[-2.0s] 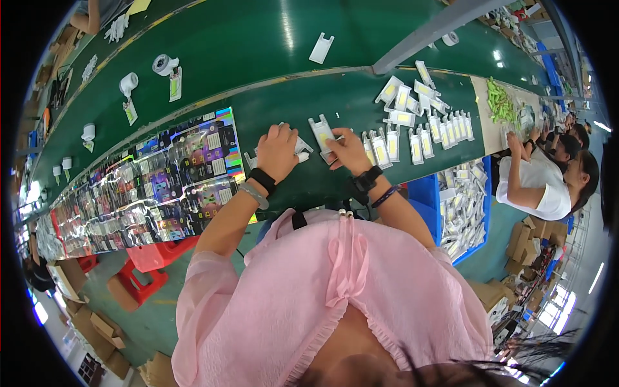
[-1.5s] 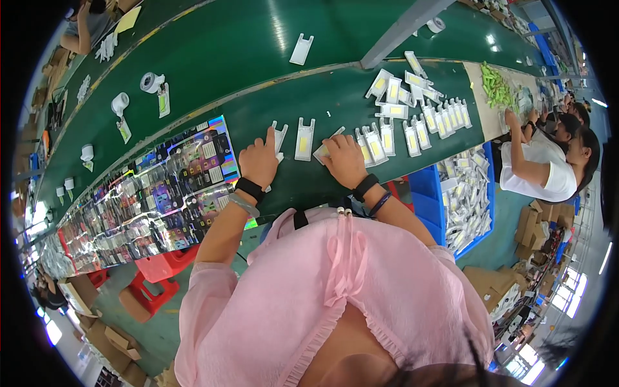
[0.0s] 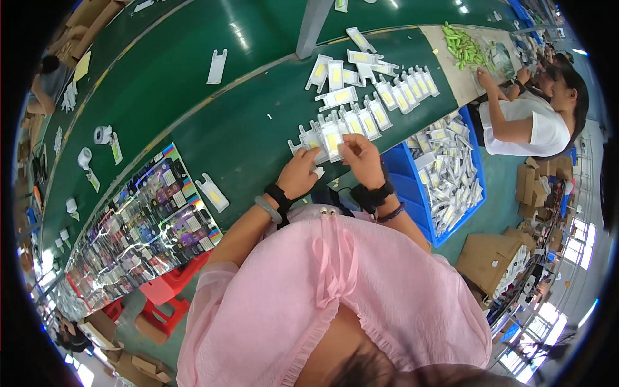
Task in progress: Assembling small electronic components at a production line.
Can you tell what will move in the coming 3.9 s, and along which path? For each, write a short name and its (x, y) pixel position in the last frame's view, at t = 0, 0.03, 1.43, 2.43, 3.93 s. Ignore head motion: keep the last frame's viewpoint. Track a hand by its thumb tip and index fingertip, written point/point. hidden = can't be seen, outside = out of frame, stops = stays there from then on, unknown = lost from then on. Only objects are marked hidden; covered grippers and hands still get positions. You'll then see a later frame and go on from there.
white plastic lamp housing: (213, 193) (213, 193) (277, 174) hidden hidden
white plastic lamp housing: (298, 152) (298, 152) (272, 164) stops
white plastic lamp housing: (312, 144) (312, 143) (293, 161) stops
white plastic lamp housing: (332, 140) (329, 142) (319, 146) hidden hidden
left hand: (314, 172)/(318, 150) (311, 173)/(315, 151) (266, 162)/(267, 139) (270, 200)/(250, 166) (283, 181)/(266, 145)
right hand: (342, 147)/(343, 139) (338, 149)/(339, 140) (348, 101)/(344, 88) (266, 176)/(270, 175) (287, 173)/(288, 167)

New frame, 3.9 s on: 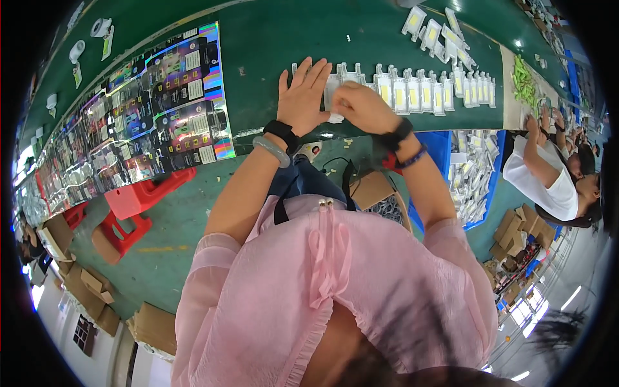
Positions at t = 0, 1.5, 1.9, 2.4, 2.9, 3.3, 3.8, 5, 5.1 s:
bunch of yellow tape backing strips: hidden (400, 98) (409, 108) (419, 120) (421, 129) (423, 136) hidden (442, 114) (442, 110)
left hand: (326, 113)/(329, 66) (359, 119)/(367, 73) (358, 118)/(366, 75) (375, 115)/(381, 70) (368, 108)/(377, 68) (373, 112)/(381, 71) (387, 113)/(398, 72) (395, 116)/(404, 68) (398, 116)/(407, 69)
right hand: (339, 105)/(342, 100) (397, 89)/(390, 87) (369, 95)/(371, 94) (425, 110)/(417, 106) (379, 80)/(382, 82) (420, 124)/(419, 128) (402, 94)/(403, 95) (440, 103)/(434, 98) (439, 99)/(434, 95)

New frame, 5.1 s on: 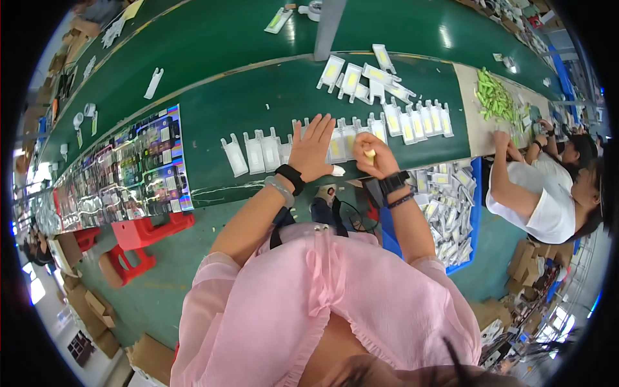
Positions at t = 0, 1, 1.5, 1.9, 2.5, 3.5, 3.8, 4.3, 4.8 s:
bunch of yellow tape backing strips: (370, 154) (379, 164) hidden hidden hidden hidden hidden hidden (400, 143)
left hand: (332, 168)/(332, 121) (335, 161)/(331, 114) (345, 157)/(346, 114) (344, 156)/(343, 115) (343, 158)/(344, 115) (343, 156)/(344, 114) (343, 157)/(342, 115) (342, 155)/(343, 114) (354, 157)/(352, 110)
right hand: (366, 144)/(360, 140) (380, 156)/(374, 155) (351, 135)/(353, 132) (351, 136)/(353, 139) (352, 146)/(353, 145) (353, 132)/(354, 134) (351, 135)/(353, 137) (350, 134)/(352, 135) (399, 139)/(397, 137)

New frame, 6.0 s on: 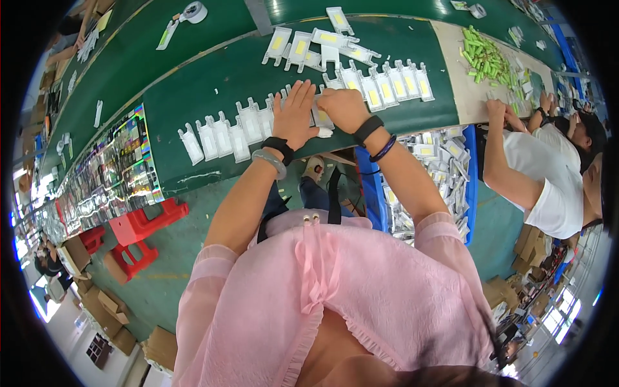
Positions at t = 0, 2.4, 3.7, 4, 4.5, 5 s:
left hand: (314, 130)/(313, 87) (255, 143)/(256, 122) (224, 143)/(223, 123) (247, 134)/(250, 112) (304, 124)/(307, 92) (334, 118)/(331, 73)
right hand: (324, 109)/(325, 108) (232, 104)/(225, 95) (355, 141)/(352, 142) (361, 168)/(360, 174) (354, 109)/(356, 108) (337, 96)/(339, 93)

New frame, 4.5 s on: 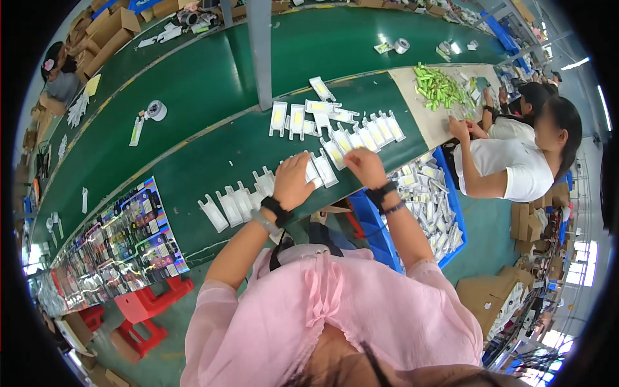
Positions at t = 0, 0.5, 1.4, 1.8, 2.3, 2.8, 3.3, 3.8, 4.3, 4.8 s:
bunch of yellow tape backing strips: hidden hidden (366, 142) (373, 146) (380, 151) hidden hidden hidden hidden (401, 130)
left hand: (311, 182)/(309, 156) (331, 173)/(322, 136) (350, 164)/(342, 125) (337, 162)/(329, 125) (344, 164)/(336, 127) (354, 165)/(349, 130) (352, 165)/(348, 130) (362, 158)/(358, 124) (363, 158)/(357, 124) (374, 155)/(369, 119)
right hand: (347, 162)/(348, 161) (330, 155)/(330, 151) (366, 130)/(360, 132) (335, 145)/(335, 142) (378, 146)/(374, 149) (352, 147)/(353, 146) (367, 155)/(367, 156) (365, 138)/(367, 137) (363, 143)/(363, 140) (403, 127)/(398, 128)

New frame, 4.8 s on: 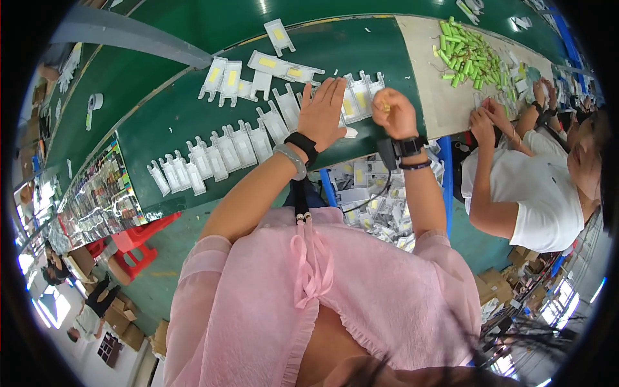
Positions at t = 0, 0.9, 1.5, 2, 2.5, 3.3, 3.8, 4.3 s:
bunch of yellow tape backing strips: (385, 106) (397, 120) hidden hidden (412, 110) (366, 161) (335, 195) hidden
left hand: (344, 129)/(342, 81) (343, 125)/(341, 80) (353, 117)/(354, 74) (354, 119)/(356, 75) (369, 125)/(374, 77) (372, 122)/(379, 78) (370, 120)/(371, 82) (256, 197)/(266, 180)
right hand: (389, 102)/(381, 103) (397, 115)/(391, 115) (357, 93)/(359, 90) (365, 104)/(367, 102) (414, 101)/(410, 96) (387, 114)/(387, 114) (328, 196)/(327, 200) (292, 150)/(292, 144)

